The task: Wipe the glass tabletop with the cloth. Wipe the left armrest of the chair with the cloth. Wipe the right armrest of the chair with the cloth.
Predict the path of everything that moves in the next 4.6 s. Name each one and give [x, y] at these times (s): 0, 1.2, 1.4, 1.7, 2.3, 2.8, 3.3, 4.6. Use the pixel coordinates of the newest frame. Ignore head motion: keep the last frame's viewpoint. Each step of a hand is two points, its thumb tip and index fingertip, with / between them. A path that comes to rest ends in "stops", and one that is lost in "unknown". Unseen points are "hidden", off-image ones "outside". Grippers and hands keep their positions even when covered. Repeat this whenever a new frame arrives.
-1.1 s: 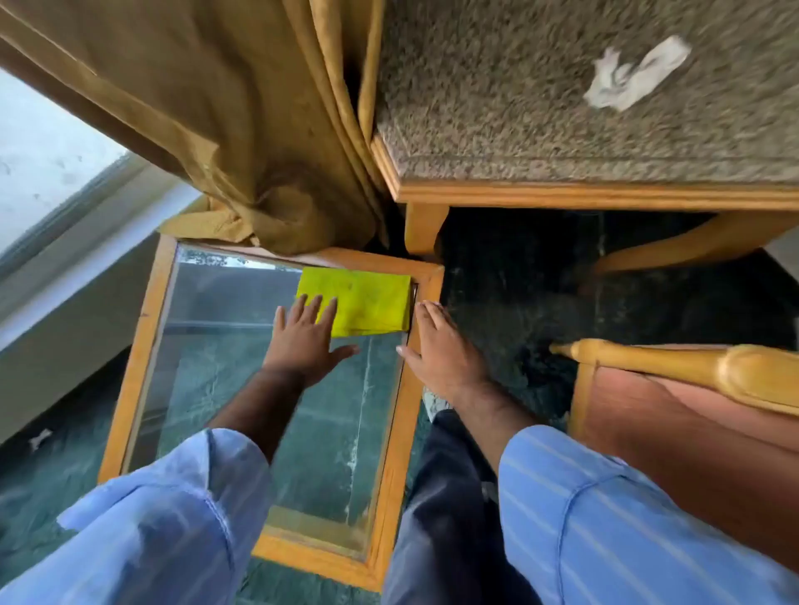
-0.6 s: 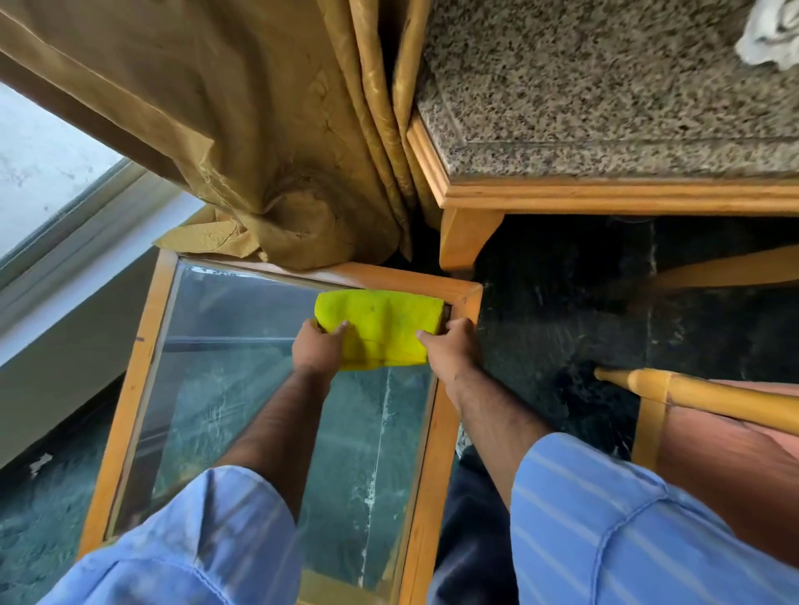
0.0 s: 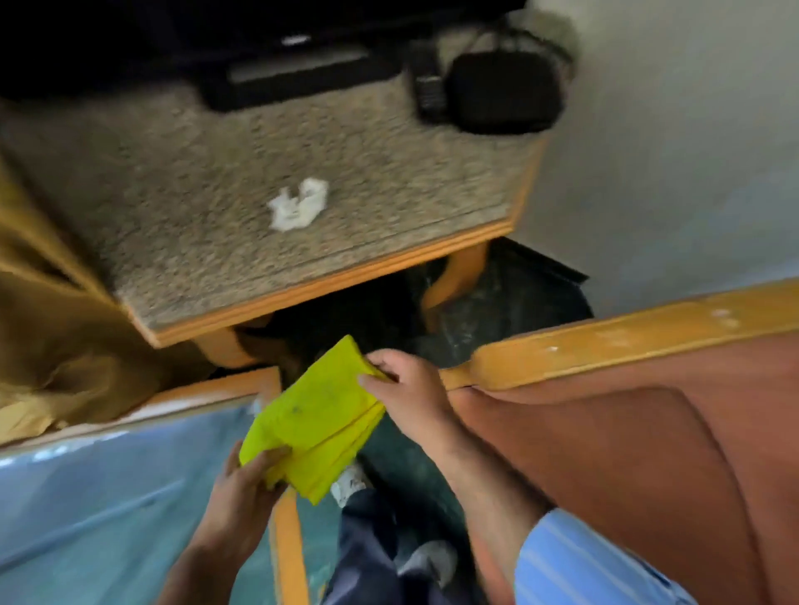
folded yellow cloth: [318, 418] [589, 364] [595, 353] [741, 330] [677, 334] [549, 358] [735, 317] outside
left hand: [296, 452]/[295, 422] [556, 386]/[573, 348] [567, 381]/[614, 355] [723, 366]/[758, 331] [655, 362]/[682, 329] [550, 389]/[569, 351] [739, 353]/[752, 298] outside
right hand: [374, 378]/[372, 363] outside outside outside outside outside outside outside

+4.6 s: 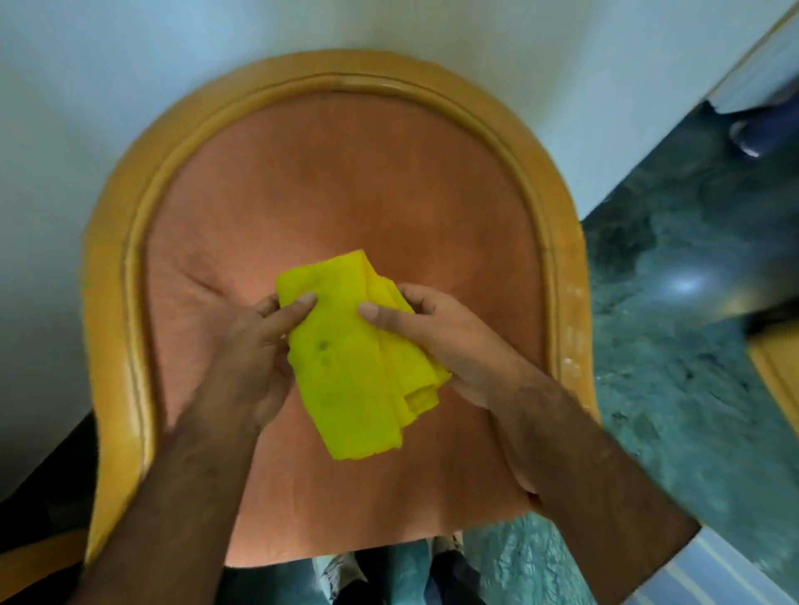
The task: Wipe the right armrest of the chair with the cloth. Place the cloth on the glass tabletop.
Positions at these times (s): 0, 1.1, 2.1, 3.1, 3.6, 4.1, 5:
folded yellow cloth: [357, 353] [580, 309] [618, 493] [594, 344] [514, 297] [69, 459] outside
left hand: [323, 294]/[335, 283] [591, 207]/[574, 164] [571, 205]/[563, 154] [591, 305]/[569, 275] [438, 278]/[434, 267] outside outside
right hand: [373, 335]/[369, 320] [579, 311]/[607, 273] [566, 515]/[586, 468] [591, 382]/[589, 380] [543, 326]/[548, 295] [143, 422]/[150, 387] outside

